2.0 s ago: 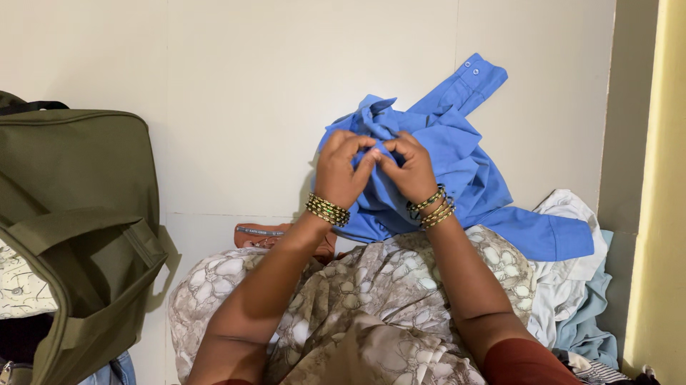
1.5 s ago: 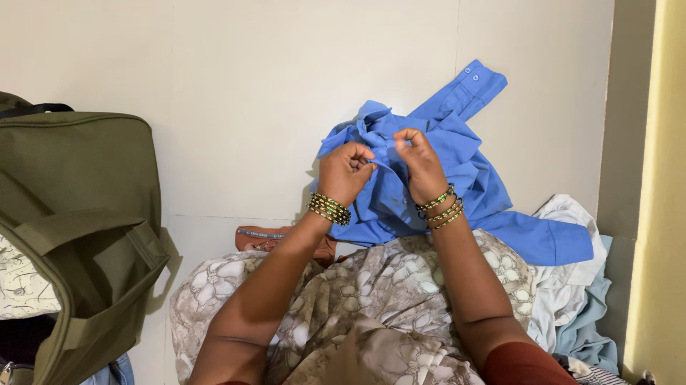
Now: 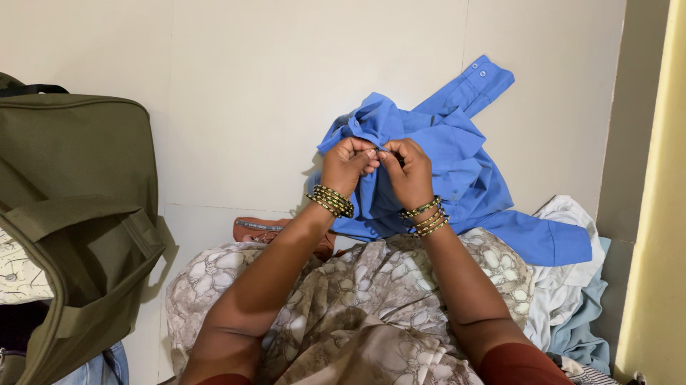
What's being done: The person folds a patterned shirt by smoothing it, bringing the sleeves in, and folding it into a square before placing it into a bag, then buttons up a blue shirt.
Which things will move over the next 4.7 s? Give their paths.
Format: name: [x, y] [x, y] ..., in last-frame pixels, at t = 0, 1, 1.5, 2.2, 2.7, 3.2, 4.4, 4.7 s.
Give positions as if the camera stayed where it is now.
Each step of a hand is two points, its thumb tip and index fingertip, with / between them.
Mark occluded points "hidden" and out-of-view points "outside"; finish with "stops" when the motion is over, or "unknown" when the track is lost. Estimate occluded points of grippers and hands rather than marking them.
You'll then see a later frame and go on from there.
left hand: [372, 150]/[372, 150] [377, 152]/[373, 155] [373, 146]/[367, 153] [371, 145]/[363, 145] [371, 145]/[362, 145] [370, 144]/[362, 145] [370, 145]/[355, 150] [373, 148]/[354, 152]

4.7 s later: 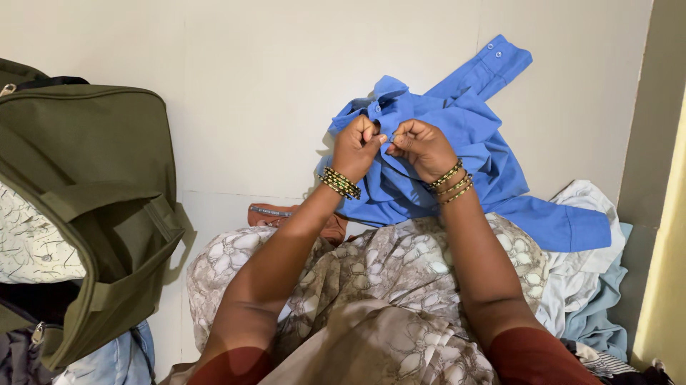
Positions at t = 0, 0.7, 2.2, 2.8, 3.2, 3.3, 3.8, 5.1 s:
blue button-up shirt: [454, 144] [466, 173] [410, 176] [422, 145] [414, 146] [418, 148] [403, 150] [404, 158]
left hand: [384, 137]/[365, 140] [359, 128]/[358, 130] [386, 189]/[376, 177] [378, 167]/[376, 162] [387, 126]/[383, 124] [392, 121]/[389, 118] [401, 130]/[401, 123] [393, 131]/[393, 127]
right hand: [400, 136]/[398, 134] [405, 173]/[411, 152] [408, 160]/[407, 158] [388, 174]/[392, 176] [441, 121]/[441, 119] [451, 115]/[452, 113] [408, 130]/[414, 131] [404, 137]/[405, 138]

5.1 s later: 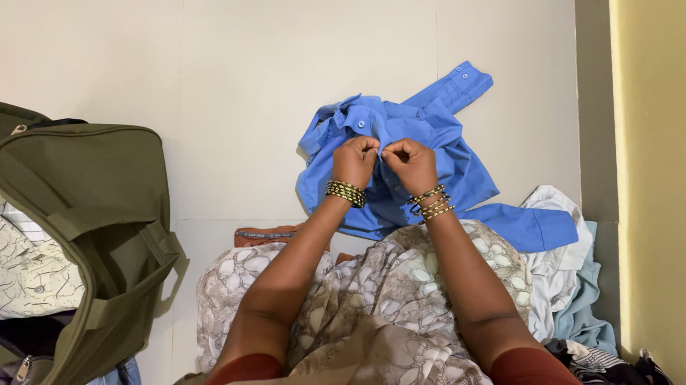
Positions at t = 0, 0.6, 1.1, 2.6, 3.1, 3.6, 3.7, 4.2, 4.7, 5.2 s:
blue button-up shirt: [388, 171] [388, 175] [385, 174] [388, 171] [387, 169] [386, 150] [385, 148] [385, 148] [390, 148] [390, 163]
left hand: [375, 148]/[375, 145] [381, 146]/[374, 146] [380, 145]/[371, 139] [355, 135]/[346, 136] [364, 156]/[365, 156] [362, 174]/[362, 175] [361, 173]/[361, 174] [359, 175]/[362, 175] [375, 173]/[369, 168] [372, 179]/[370, 178]
right hand: [385, 153]/[387, 154] [386, 154]/[390, 153] [387, 151]/[387, 153] [386, 155]/[394, 150] [391, 158]/[392, 154] [381, 169]/[386, 167] [380, 170]/[386, 168] [380, 174]/[384, 169] [379, 178]/[384, 174] [384, 192]/[390, 189]

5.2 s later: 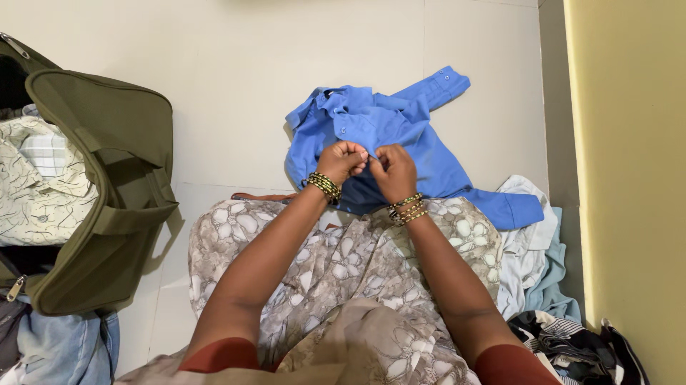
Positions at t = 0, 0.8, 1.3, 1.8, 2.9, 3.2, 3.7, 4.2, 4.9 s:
blue button-up shirt: [381, 136] [374, 152] [372, 152] [373, 154] [372, 154] [373, 153] [366, 149] [371, 153] [368, 147]
left hand: [364, 152]/[362, 152] [370, 137]/[372, 136] [370, 134]/[370, 133] [371, 136]/[372, 136] [369, 133]/[363, 136] [371, 134]/[366, 134] [363, 135]/[358, 133] [365, 135]/[357, 132] [368, 136]/[355, 133]
right hand: [374, 159]/[379, 157] [377, 138]/[377, 137] [386, 132]/[380, 135] [376, 138]/[381, 138] [376, 142]/[378, 140] [376, 136]/[380, 136] [371, 136]/[374, 134] [375, 135]/[374, 137] [380, 134]/[381, 136]

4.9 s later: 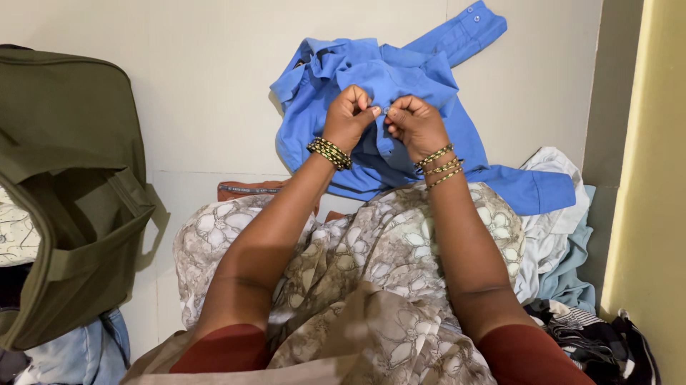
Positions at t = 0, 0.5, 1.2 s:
blue button-up shirt: [378, 126] [376, 111] [387, 136]
left hand: [379, 112]/[362, 109] [368, 94]/[356, 95] [322, 103]/[309, 106]
right hand: [393, 109]/[394, 112] [369, 121]/[390, 96] [508, 124]/[507, 109]

